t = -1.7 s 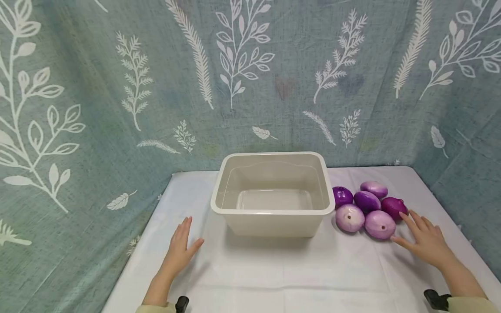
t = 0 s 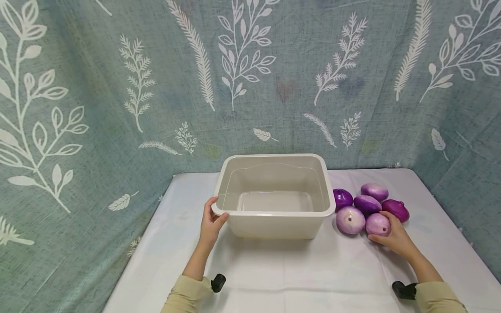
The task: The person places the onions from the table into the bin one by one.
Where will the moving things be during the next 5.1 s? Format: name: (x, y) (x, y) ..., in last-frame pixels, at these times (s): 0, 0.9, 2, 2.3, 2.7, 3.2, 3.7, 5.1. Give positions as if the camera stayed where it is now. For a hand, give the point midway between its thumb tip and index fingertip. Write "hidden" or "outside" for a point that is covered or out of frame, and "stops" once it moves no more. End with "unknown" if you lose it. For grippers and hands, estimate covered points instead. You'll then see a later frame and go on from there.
light purple onion: (378, 226) (383, 214) (377, 175) (365, 163) (349, 152) (339, 153) (330, 155) (303, 201)
left hand: (214, 205) (214, 205) (213, 204) (213, 204) (214, 202) (214, 179) (219, 177) (218, 177)
right hand: (364, 223) (371, 211) (364, 172) (352, 161) (337, 151) (327, 151) (317, 153) (299, 159)

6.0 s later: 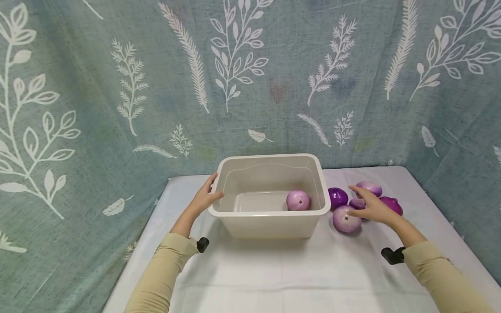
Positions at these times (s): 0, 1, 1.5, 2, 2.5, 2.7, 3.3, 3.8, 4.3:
light purple onion: (346, 219) (345, 220) (345, 219) (351, 208) (350, 187) (346, 177) (321, 161) (300, 160) (267, 209)
right hand: (339, 199) (334, 217) (334, 215) (339, 205) (339, 182) (335, 173) (310, 157) (289, 157) (285, 159)

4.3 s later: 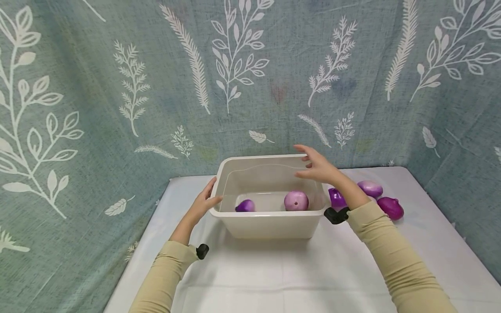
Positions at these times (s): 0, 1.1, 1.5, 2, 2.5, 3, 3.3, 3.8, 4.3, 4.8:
purple and lilac onion: (362, 204) (362, 204) (362, 204) (362, 204) (358, 205) (359, 204) (361, 199) (364, 186) (359, 169) (355, 159)
right hand: (285, 159) (352, 179) (355, 188) (352, 198) (345, 201) (347, 201) (349, 196) (353, 183) (348, 165) (343, 157)

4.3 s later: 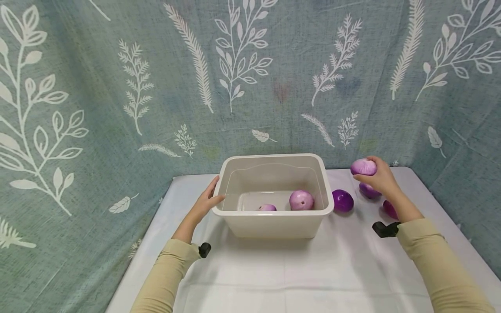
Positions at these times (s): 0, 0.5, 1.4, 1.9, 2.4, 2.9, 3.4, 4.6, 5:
purple and lilac onion: (363, 169) (359, 159) (341, 151) (308, 169) (286, 210) stops
right hand: (351, 165) (347, 156) (328, 150) (302, 154) (312, 154) (331, 164) (333, 181) (331, 197) (331, 197)

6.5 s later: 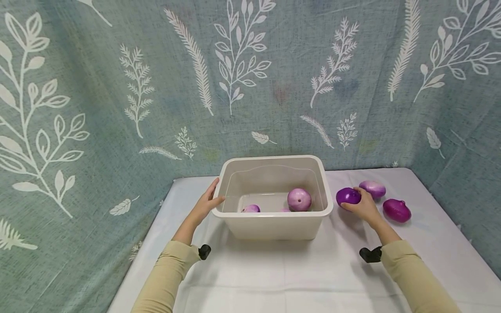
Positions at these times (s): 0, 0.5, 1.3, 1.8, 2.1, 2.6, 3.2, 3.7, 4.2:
deep violet and lilac onion: (348, 197) (353, 190) (354, 168) (343, 158) (331, 158) (305, 165) (247, 195) stops
right hand: (339, 195) (343, 186) (345, 164) (334, 156) (322, 156) (296, 162) (310, 160) (349, 161) (377, 180)

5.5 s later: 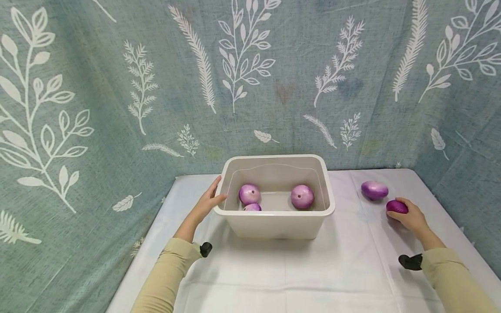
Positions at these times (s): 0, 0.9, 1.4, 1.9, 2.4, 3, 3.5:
magenta onion: (397, 208) (399, 200) (398, 189) (389, 175) (368, 161) (335, 161) (305, 190)
right hand: (382, 204) (384, 195) (383, 184) (374, 170) (353, 156) (321, 158) (303, 167)

